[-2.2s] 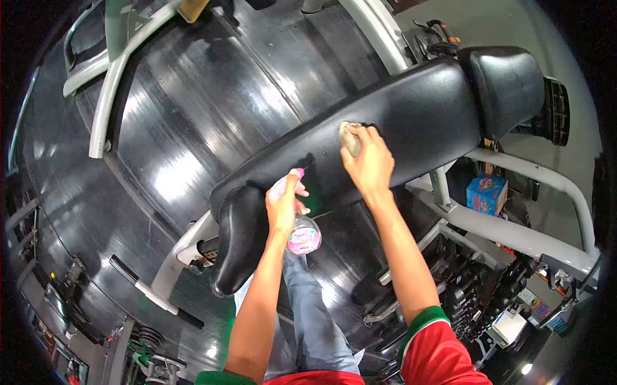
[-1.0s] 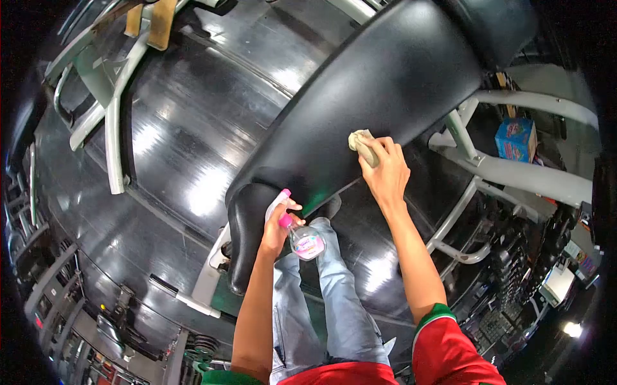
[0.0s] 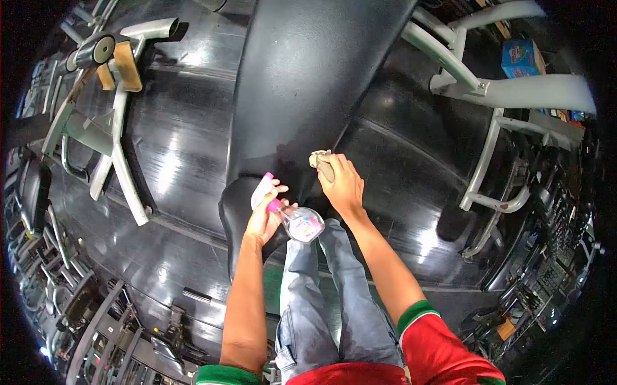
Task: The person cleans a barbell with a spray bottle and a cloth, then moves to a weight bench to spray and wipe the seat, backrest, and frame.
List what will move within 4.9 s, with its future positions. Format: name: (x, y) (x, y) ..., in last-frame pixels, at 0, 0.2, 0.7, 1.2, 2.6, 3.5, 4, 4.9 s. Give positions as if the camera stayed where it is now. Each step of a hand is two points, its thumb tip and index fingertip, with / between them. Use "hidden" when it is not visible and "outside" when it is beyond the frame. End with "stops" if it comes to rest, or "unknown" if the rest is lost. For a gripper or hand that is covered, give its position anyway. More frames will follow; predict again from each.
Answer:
clear spray bottle with pink nozzle: (290, 215) (291, 215) (290, 215) (290, 215) (269, 231) (262, 228) (261, 225) (257, 216)
beige cleaning cloth: (321, 163) (347, 157) (321, 191) (313, 189) (305, 169) (268, 165) (252, 157) (233, 152)
left hand: (274, 190)/(276, 180) (271, 188)/(274, 180) (267, 185)/(273, 177) (271, 187)/(273, 178) (248, 202)/(257, 194) (242, 201)/(253, 192) (244, 201)/(251, 186) (244, 198)/(247, 183)
right hand: (320, 171)/(325, 159) (354, 138)/(364, 133) (329, 167)/(330, 165) (323, 173)/(328, 172) (312, 181)/(303, 168) (275, 177)/(268, 166) (264, 165)/(251, 156) (235, 149)/(235, 149)

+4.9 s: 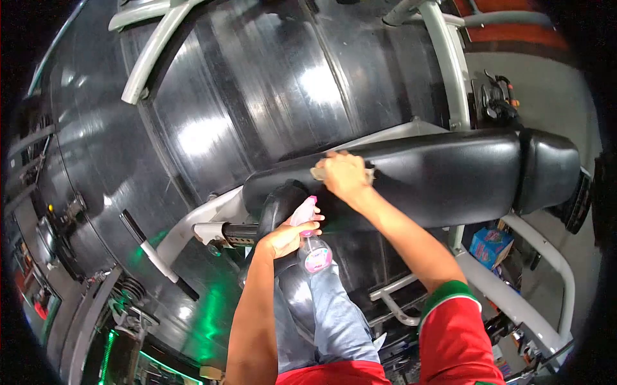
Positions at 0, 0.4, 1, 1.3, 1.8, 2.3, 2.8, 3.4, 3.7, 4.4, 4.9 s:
clear spray bottle with pink nozzle: (311, 244) (309, 242) (308, 242) (308, 242) (309, 244) (310, 243) (303, 239) (198, 220) (227, 250) (240, 241) (237, 251)
beige cleaning cloth: (325, 171) (327, 156) (356, 148) (289, 157) (309, 167) (310, 180) (304, 174) (302, 169) (287, 170) (292, 166) (267, 179)
left hand: (317, 224)/(318, 208) (317, 225)/(319, 210) (319, 226)/(321, 210) (319, 227)/(322, 211) (321, 223)/(323, 213) (321, 223)/(323, 209) (312, 219)/(312, 210) (210, 184)/(219, 176) (232, 217)/(239, 212) (244, 207)/(249, 215) (227, 220)/(236, 217)
right hand: (330, 172)/(328, 170) (327, 159)/(328, 150) (334, 153)/(344, 151) (284, 162)/(293, 159) (309, 175)/(303, 167) (313, 186)/(303, 180) (308, 179)/(300, 171) (297, 175)/(296, 167) (286, 175)/(282, 169) (286, 172)/(284, 163) (273, 187)/(263, 186)

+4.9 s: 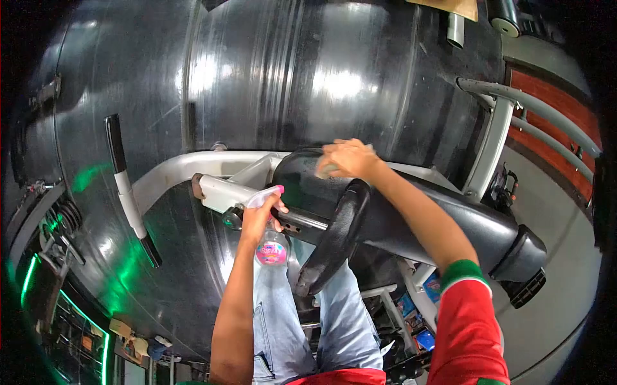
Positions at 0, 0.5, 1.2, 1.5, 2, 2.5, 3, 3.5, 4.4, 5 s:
clear spray bottle with pink nozzle: (271, 235) (270, 236) (265, 236) (266, 235) (269, 235) (274, 236) (279, 267) (339, 324) (283, 251) (274, 253)
beige cleaning cloth: (331, 166) (301, 165) (284, 168) (305, 167) (315, 174) (356, 168) (381, 241) (323, 289) (269, 259) (318, 235)
left hand: (276, 192)/(281, 191) (273, 191)/(281, 191) (275, 191)/(283, 199) (274, 191)/(282, 197) (275, 191)/(283, 192) (276, 188)/(279, 197) (314, 229)/(305, 227) (368, 306)/(354, 298) (303, 246)/(294, 242) (290, 250)/(283, 242)
right hand: (333, 177)/(322, 170) (301, 174)/(292, 172) (283, 175)/(281, 175) (299, 180)/(295, 178) (319, 187)/(309, 182) (354, 178)/(346, 169) (379, 244)/(381, 235) (332, 286)/(330, 274) (281, 256)/(279, 248) (314, 231)/(321, 237)

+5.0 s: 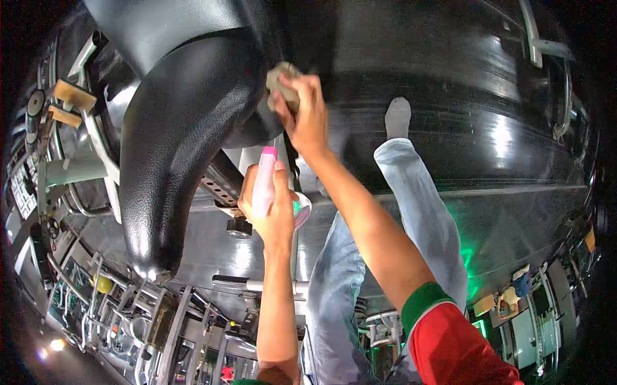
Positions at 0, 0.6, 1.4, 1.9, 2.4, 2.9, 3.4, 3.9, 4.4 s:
clear spray bottle with pink nozzle: (279, 195) (277, 215) (262, 227) (263, 226) (276, 228) (213, 274) (181, 289) (152, 278) (134, 278)
beige cleaning cloth: (283, 86) (274, 109) (292, 136) (305, 156) (297, 132) (344, 174) (272, 92) (215, 62) (258, 116)
left hand: (277, 164)/(277, 166) (274, 183)/(276, 181) (261, 198)/(263, 209) (261, 197)/(264, 198) (280, 203)/(280, 212) (199, 202)/(207, 239) (129, 175)/(163, 182) (115, 218)/(136, 197) (101, 210)/(126, 183)
right hand: (274, 97)/(284, 79) (274, 127)/(271, 110) (290, 143)/(286, 126) (297, 144)/(305, 130) (298, 107)/(305, 100) (346, 149)/(341, 132) (247, 70)/(260, 47) (209, 70)/(213, 45) (248, 88)/(272, 65)

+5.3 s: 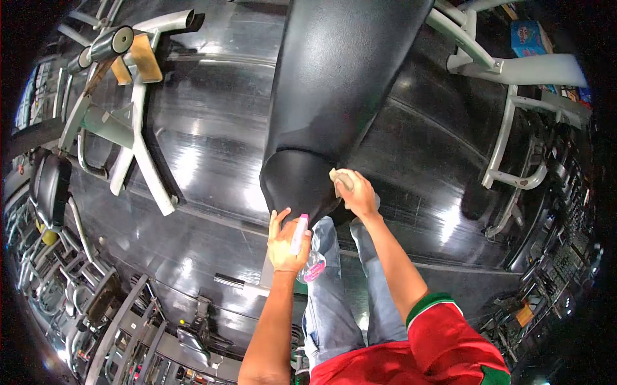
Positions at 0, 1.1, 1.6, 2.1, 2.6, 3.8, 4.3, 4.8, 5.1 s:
beige cleaning cloth: (340, 180) (311, 159) (320, 159) (311, 175) (274, 160) (265, 164) (268, 162) (291, 158) (283, 180)
right hand: (338, 180)/(340, 171) (309, 162)/(310, 155) (315, 159)/(321, 154) (308, 177)/(309, 168) (268, 166)/(272, 163) (258, 171)/(262, 160) (264, 166)/(264, 160) (288, 161)/(288, 151) (282, 186)/(278, 176)

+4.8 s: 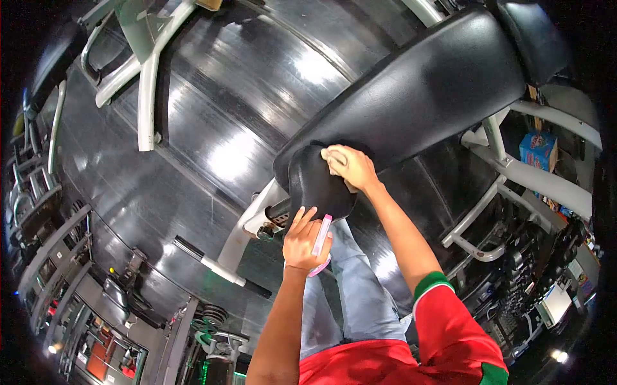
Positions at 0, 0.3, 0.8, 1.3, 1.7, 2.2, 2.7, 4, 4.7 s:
clear spray bottle with pink nozzle: (320, 248) (321, 249) (323, 250) (322, 253) (322, 255) (321, 256) (313, 264) (272, 249) (273, 248)
beige cleaning cloth: (333, 158) (323, 175) (337, 175) (355, 187) (358, 206) (336, 223) (330, 227) (329, 196) (296, 204)
left hand: (329, 232)/(325, 224) (330, 233)/(325, 225) (329, 231)/(325, 223) (329, 232)/(326, 221) (330, 232)/(328, 225) (329, 234)/(327, 225) (322, 239)/(326, 227) (296, 245)/(281, 243) (300, 246)/(282, 237)
right hand: (330, 160)/(330, 150) (321, 181)/(319, 169) (335, 179)/(334, 170) (350, 190)/(353, 182) (354, 205)/(360, 197) (338, 223)/(348, 214) (346, 214)/(347, 214) (325, 199)/(325, 190) (294, 215)/(293, 208)

